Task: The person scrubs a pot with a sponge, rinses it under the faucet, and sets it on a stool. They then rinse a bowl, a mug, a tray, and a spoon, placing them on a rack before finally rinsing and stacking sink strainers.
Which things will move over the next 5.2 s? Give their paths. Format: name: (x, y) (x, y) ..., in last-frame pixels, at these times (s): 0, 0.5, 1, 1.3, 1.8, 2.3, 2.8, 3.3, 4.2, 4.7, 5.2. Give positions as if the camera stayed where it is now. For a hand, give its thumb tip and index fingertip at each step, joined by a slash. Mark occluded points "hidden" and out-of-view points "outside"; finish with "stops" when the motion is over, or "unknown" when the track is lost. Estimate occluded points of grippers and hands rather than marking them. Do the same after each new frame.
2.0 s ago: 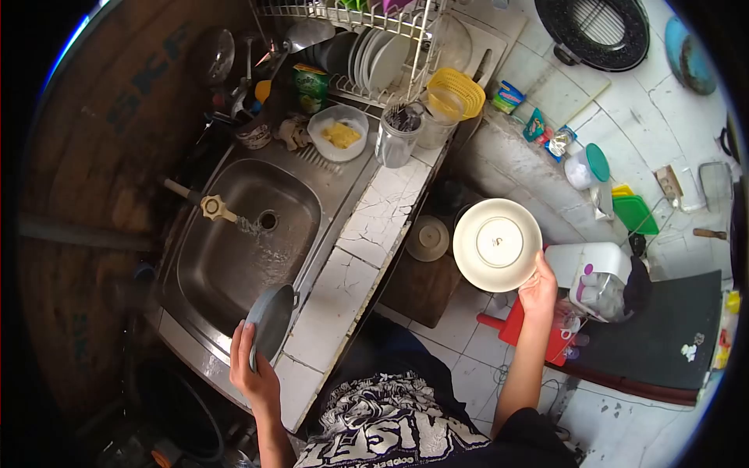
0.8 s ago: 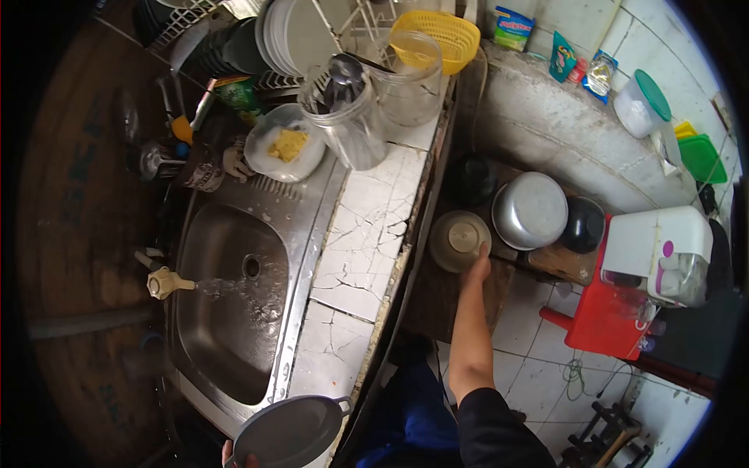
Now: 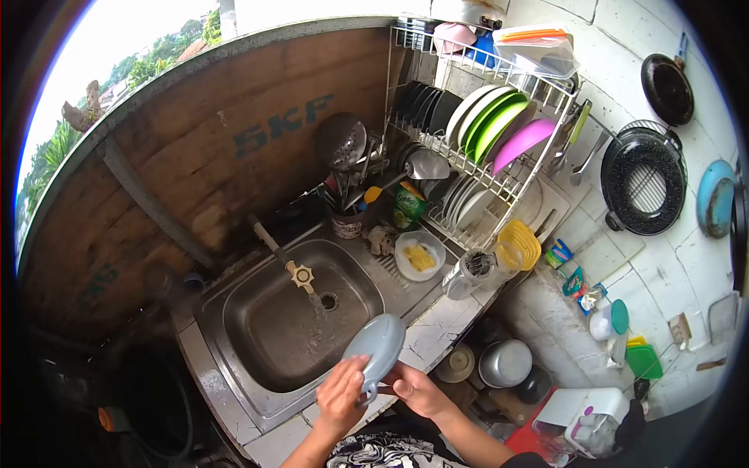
grey plate with handles: (373, 350) (400, 246) (434, 201) (444, 194) (442, 194) (440, 190) (435, 187) (433, 190) hidden hidden hidden
left hand: (360, 378)/(359, 361) (349, 348)/(330, 310) (313, 363)/(285, 333) (309, 365)/(283, 334) (308, 362)/(284, 332) (299, 365)/(275, 336) (295, 370)/(270, 343) (291, 368)/(267, 342) outside outside unknown
right hand: (396, 376)/(377, 362) (407, 254)/(402, 252) (436, 191)/(435, 194) (452, 181)/(451, 181) (450, 184)/(451, 185) (444, 173)/(447, 175) (440, 183)/(441, 182) (442, 178)/(445, 178) outside outside outside

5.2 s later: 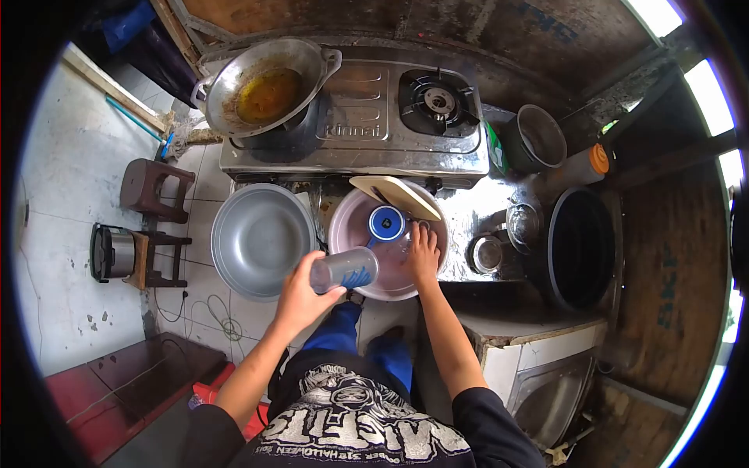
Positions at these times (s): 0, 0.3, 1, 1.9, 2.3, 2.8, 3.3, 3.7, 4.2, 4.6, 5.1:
clear tumbler with blue lettering: (344, 270) (307, 289) (288, 356) (261, 452) (257, 445) stops
clear glass mug: (410, 246) (411, 247) (431, 255) (261, 394) (238, 425) (230, 417) stops
left hand: (339, 289)/(321, 254) (306, 309)/(276, 278) (302, 371)/(265, 366) (264, 454)/outside (258, 447)/(250, 452) (256, 447)/(251, 449) (257, 452)/(250, 453) (262, 440)/(254, 436) (314, 369)/(303, 359) (310, 389)/(298, 381) (337, 404)/(330, 401)
right hand: (404, 261)/(420, 223) (400, 267)/(418, 226) (458, 239)/(432, 250) (250, 391)/(263, 383) (227, 424)/(238, 422) (220, 418)/(234, 410) (221, 406)/(233, 401) (269, 367)/(270, 362) (358, 280)/(363, 274) (361, 238)/(393, 205) (384, 249)/(400, 205)

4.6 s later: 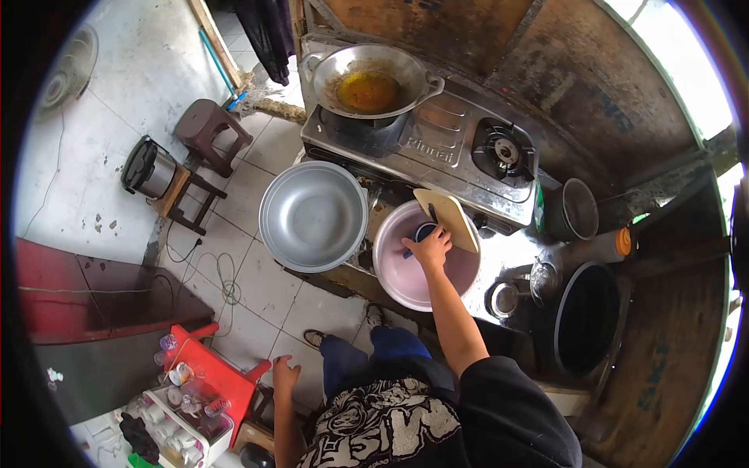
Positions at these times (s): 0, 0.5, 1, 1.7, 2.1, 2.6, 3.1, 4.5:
blue mug: (424, 236) (431, 244) (436, 256) (367, 272) (221, 336) (204, 390) (211, 396) (203, 394)
clear stemmed glass: (193, 405) (193, 405) (193, 405) (193, 405) (193, 405) (193, 405) (193, 405) (132, 387)
left hand: (299, 368)/(290, 358) (317, 394)/(309, 390) (302, 356)/(295, 349) (294, 372)/(287, 369) (303, 422)/(301, 422) (282, 459)/(285, 458) (329, 418)/(339, 420) (283, 432)/(289, 430)
right hand: (407, 243)/(443, 224) (426, 258)/(452, 225) (433, 266)/(457, 232) (370, 277)/(379, 238) (221, 342)/(211, 307) (204, 395)/(195, 370) (218, 402)/(201, 387) (132, 384)/(121, 374)

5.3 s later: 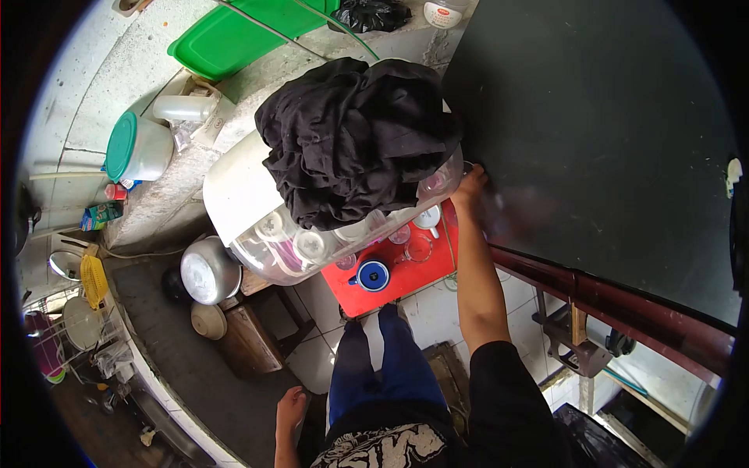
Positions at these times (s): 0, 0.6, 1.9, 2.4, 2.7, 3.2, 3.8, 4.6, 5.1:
clear stemmed glass: (474, 178) (458, 183) (458, 183) (458, 183) (458, 183) hidden hidden hidden hidden
cream rectangular tray: outside outside outside outside outside outside outside (210, 450) (164, 447)
left hand: (303, 397)/(300, 390) (295, 393)/(291, 385) (278, 392)/(276, 383) (335, 348)/(339, 343) (371, 427)/(375, 422) outside outside outside outside
right hand: (444, 172)/(476, 166) (416, 233)/(439, 222) (396, 336)/(403, 326) (408, 455)/(412, 452) outside outside outside outside/(202, 461) (150, 462)/(145, 453)

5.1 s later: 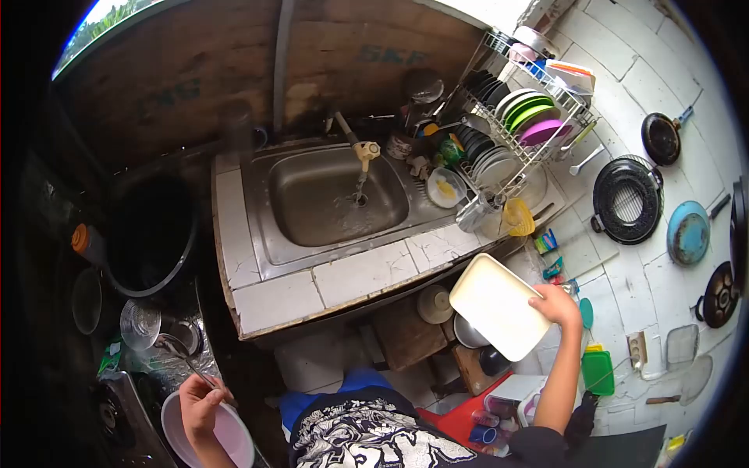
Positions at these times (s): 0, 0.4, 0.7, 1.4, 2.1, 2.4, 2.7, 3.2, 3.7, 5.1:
cream rectangular tray: (500, 307) (442, 238) (485, 175) (499, 149) (498, 168) (494, 185) (499, 183) (503, 177) (496, 175) (496, 175)
metal spoon: (187, 360) (379, 242) (373, 234) (353, 208) (346, 218) (337, 217) (347, 221) (347, 219) (377, 216) hidden
left hand: (218, 388)/(215, 384) (394, 276)/(384, 268) (371, 265)/(365, 253) (339, 232)/(337, 223) (331, 241)/(330, 233) (324, 235)/(321, 228) (331, 240)/(329, 231) (331, 235)/(331, 229) (361, 227)/(359, 224) (392, 257)/(387, 253)
right hand: (530, 302)/(531, 298) (458, 268)/(451, 257) (516, 197)/(516, 181) (467, 160)/(470, 159) (473, 180)/(475, 180) (466, 189)/(468, 188) (481, 182)/(485, 180) (480, 176)/(478, 172) (418, 195)/(417, 187) (516, 190)/(517, 184)

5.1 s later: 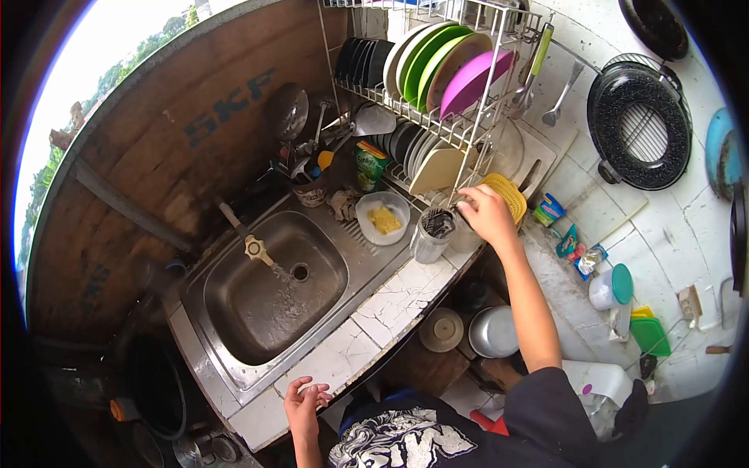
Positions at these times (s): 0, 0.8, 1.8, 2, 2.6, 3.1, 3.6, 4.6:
round metal sink strainer: (224, 448) (224, 448) (231, 446) (227, 446) (225, 416) (280, 297) (299, 298) (289, 305)
shiny-rimmed metal sink strainer: hidden hidden hidden hidden hidden (311, 277) (279, 263) (279, 263)
small metal sink strainer: hidden hidden hidden hidden hidden hidden (303, 298) (306, 272)
left hand: (313, 387)/(310, 380) (308, 407)/(303, 402) (237, 455)/(240, 457) (234, 455)/(235, 455) (215, 432)/(214, 426) (276, 301)/(276, 307) (287, 308)/(288, 311) (277, 315)/(279, 319)
right hand: (461, 206)/(461, 194) (407, 363)/(401, 359) (325, 417)/(332, 414) (349, 415)/(356, 412) (291, 401)/(294, 398) (316, 268)/(320, 269) (309, 287)/(317, 281) (305, 296)/(311, 296)

